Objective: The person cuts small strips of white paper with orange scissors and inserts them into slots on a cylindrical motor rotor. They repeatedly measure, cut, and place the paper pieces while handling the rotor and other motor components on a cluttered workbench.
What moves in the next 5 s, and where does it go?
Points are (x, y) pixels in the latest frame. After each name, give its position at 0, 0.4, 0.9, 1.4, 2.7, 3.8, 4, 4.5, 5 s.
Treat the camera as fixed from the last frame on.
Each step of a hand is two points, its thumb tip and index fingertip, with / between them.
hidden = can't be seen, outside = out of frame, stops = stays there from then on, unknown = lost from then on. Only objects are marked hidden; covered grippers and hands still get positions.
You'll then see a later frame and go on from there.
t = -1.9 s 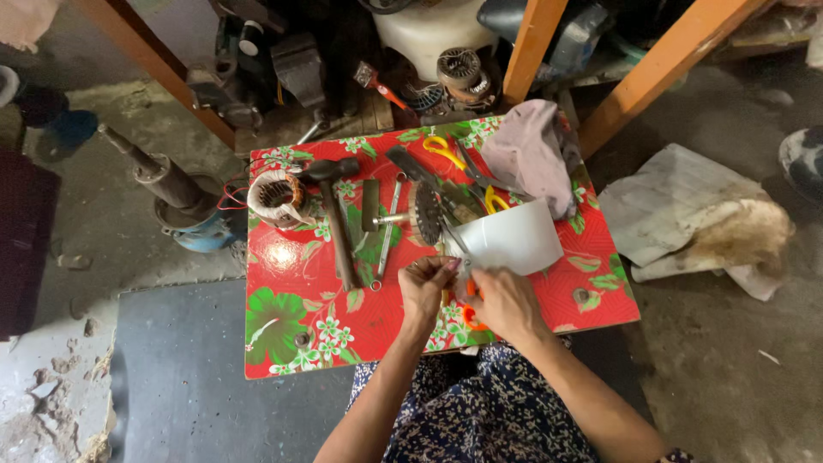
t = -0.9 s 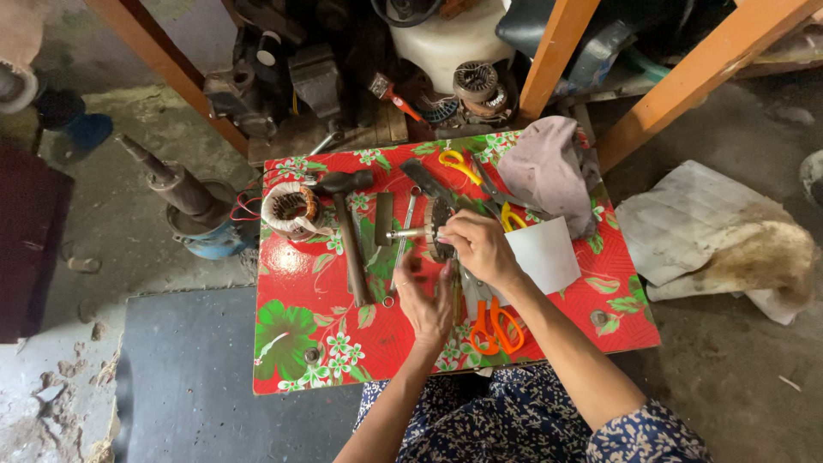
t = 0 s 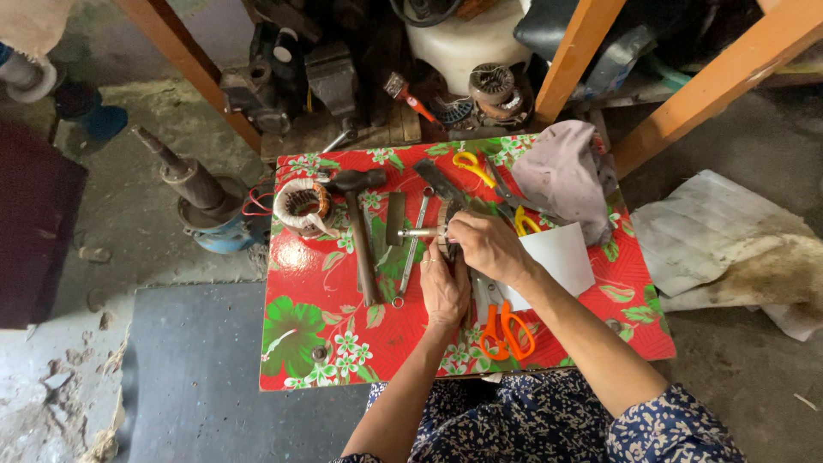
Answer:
left hand: (460, 254)/(444, 237) (461, 256)/(433, 227) (459, 255)/(432, 223) (460, 255)/(433, 226) (462, 251)/(427, 221) (457, 249)/(423, 222) (458, 251)/(427, 222) stops
right hand: (462, 234)/(459, 235) (456, 239)/(455, 225) (457, 257)/(456, 230) (456, 243)/(455, 231) (461, 247)/(452, 229) (459, 248)/(464, 221) (457, 248)/(461, 225) (447, 232)/(449, 230) (447, 230)/(451, 238)

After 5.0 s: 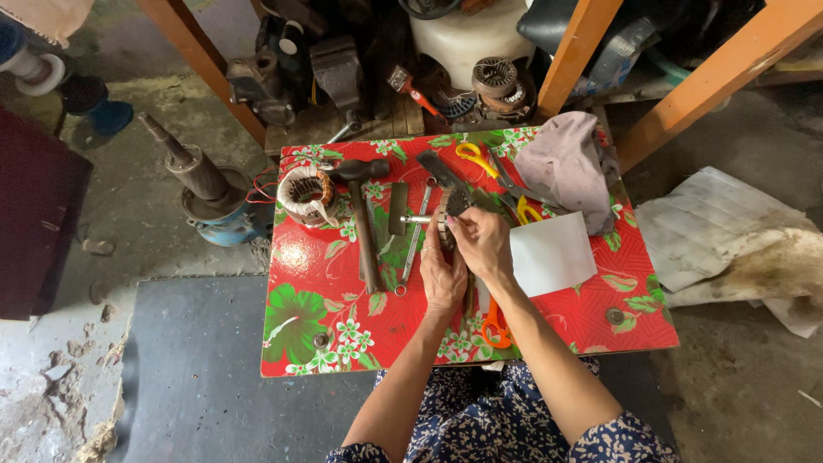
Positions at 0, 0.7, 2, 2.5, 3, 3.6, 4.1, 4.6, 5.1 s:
white paper sheet: (549, 255) (549, 255) (549, 255) (549, 255) (541, 251) (551, 240) (556, 235) (561, 236) (584, 253)
small folded paper piece: (444, 220) (443, 222) hidden (464, 298) hidden hidden hidden hidden hidden
left hand: (459, 241)/(436, 212) (457, 243)/(434, 213) (452, 248)/(420, 221) (465, 294)/(470, 300) (455, 271)/(455, 276) stops
right hand: (450, 219)/(454, 227) (447, 223)/(446, 230) (494, 241)/(504, 250) (473, 302)/(477, 308) (487, 285)/(498, 281) (491, 298)/(493, 281) (486, 299)/(496, 292) (498, 306)/(500, 300) (503, 298)/(486, 265)

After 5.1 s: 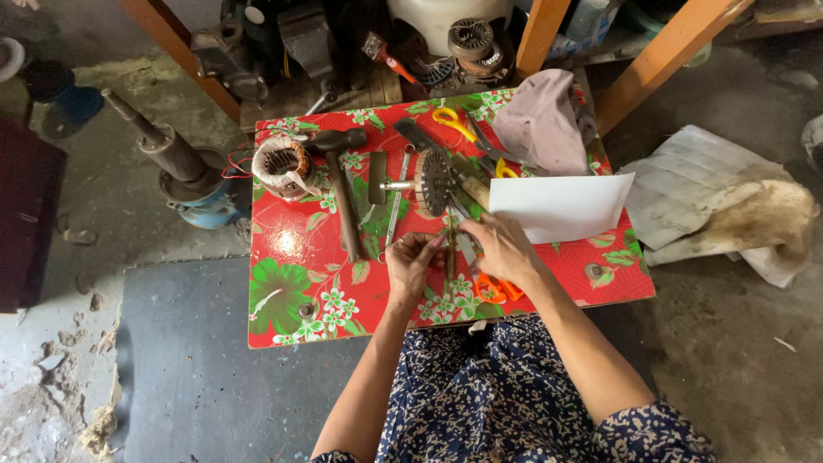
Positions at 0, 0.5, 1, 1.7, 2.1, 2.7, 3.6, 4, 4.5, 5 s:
long white paper strip: (465, 248) (464, 247) (465, 258) (467, 251) (483, 243) (492, 221) (494, 219) (494, 219) (495, 218) (484, 219)
small folded paper piece: hidden hidden (451, 235) (447, 226) (458, 240) (467, 236) (469, 235) (470, 235) (471, 234) (464, 235)
left hand: (437, 239)/(439, 240) (438, 239)/(439, 240) (444, 243)/(447, 245) (444, 236)/(444, 236) (452, 244)/(449, 233) (459, 240)/(460, 241) (461, 241)/(465, 241) (462, 245)/(466, 240) (461, 244)/(464, 242) (453, 240)/(456, 240)
right hand: (485, 261)/(467, 229) (480, 248)/(465, 218) (457, 236)/(460, 226) (467, 251)/(465, 248) (493, 239)/(485, 238) (469, 243)/(471, 239) stops

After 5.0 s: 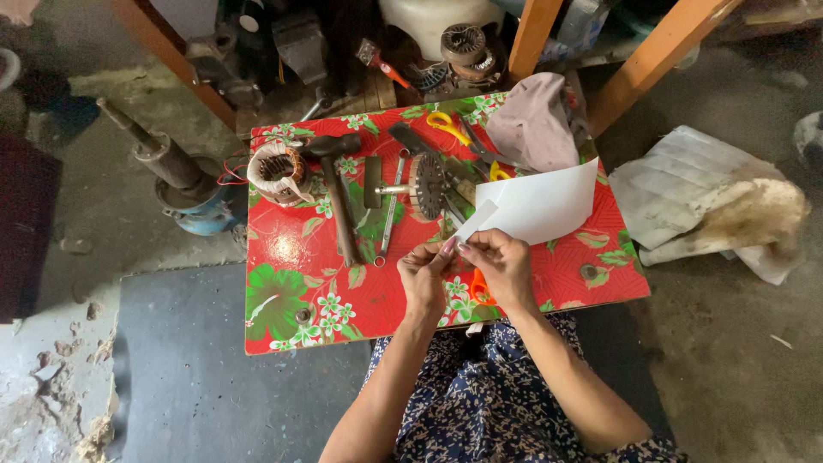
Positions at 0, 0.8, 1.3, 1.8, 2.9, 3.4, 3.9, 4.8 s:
orange-handled scissors: (480, 279) (480, 279) (480, 279) (471, 269) (515, 312) (507, 264) (497, 252) (499, 253)
long white paper strip: (476, 221) (484, 225) (482, 224) (469, 219) (473, 194) (487, 197) stops
small folded paper piece: (458, 238) (461, 239) (459, 237) (448, 234) (449, 209) (463, 207) stops
left hand: (448, 243)/(451, 243) (455, 244)/(456, 243) (450, 239)/(457, 246) (440, 229)/(445, 241) (443, 204)/(446, 215) (454, 204)/(457, 215) stops
right hand: (464, 249)/(464, 242) (466, 244)/(464, 245) (465, 240)/(463, 246) (467, 281)/(485, 263) (517, 348)/(510, 303) (503, 301)/(491, 271) (501, 289)/(484, 268) (507, 288)/(491, 277)

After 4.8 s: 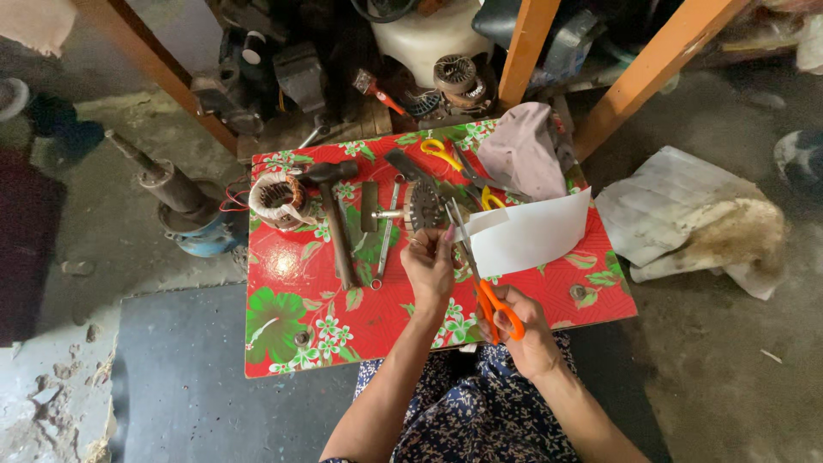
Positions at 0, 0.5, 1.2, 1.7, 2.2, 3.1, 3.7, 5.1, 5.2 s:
long white paper strip: (482, 223) (482, 222) (483, 223) (482, 224) (482, 223) (484, 225) (484, 226) (485, 245) (487, 244)
small folded paper piece: (458, 234) (458, 233) (457, 234) (457, 234) (457, 234) (453, 235) (455, 237) (462, 254) (460, 253)
left hand: (450, 228)/(453, 239) (450, 231)/(453, 241) (450, 232)/(453, 241) (449, 232)/(453, 242) (450, 231)/(453, 243) (448, 231)/(449, 240) (451, 232)/(452, 243) (457, 248)/(458, 261) (453, 249)/(456, 259)
right hand: (499, 312)/(484, 300) (497, 312)/(481, 297) (495, 312)/(481, 299) (496, 311)/(482, 299) (494, 313)/(480, 296) (487, 329)/(483, 305) (486, 325)/(482, 303) stops

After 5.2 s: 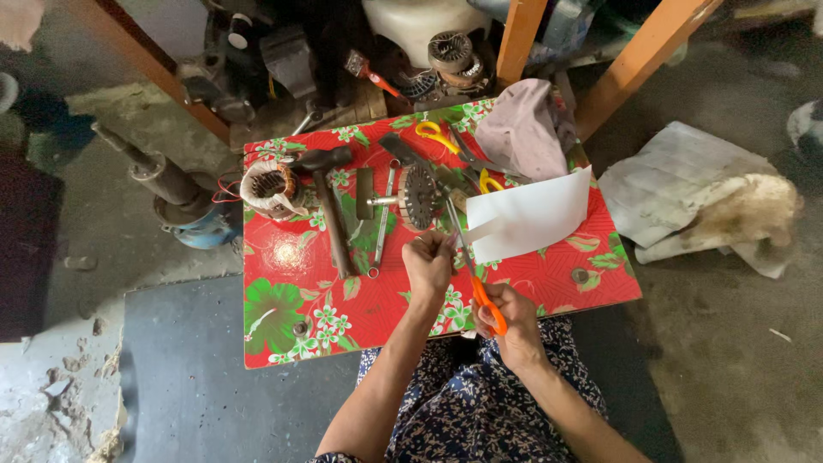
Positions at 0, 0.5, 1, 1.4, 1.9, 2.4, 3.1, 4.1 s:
orange-handled scissors: (478, 286) (478, 281) (466, 268) (466, 278) (474, 292) stops
small folded paper piece: (458, 240) (448, 241) (439, 242) (429, 244) (423, 250) (416, 256) hidden hidden
left hand: (451, 237)/(454, 247) (452, 240)/(454, 249) (438, 244)/(437, 240) (430, 249)/(428, 245) (415, 258)/(404, 244) (401, 263)/(398, 255) (402, 264)/(397, 245) (416, 265)/(413, 256)
right hand: (482, 308)/(478, 295) (480, 299)/(479, 287) (466, 295)/(486, 268) (478, 293)/(477, 271) (483, 246)/(472, 227) (421, 263)/(420, 248) (425, 256)/(432, 252) (433, 249)/(428, 236)

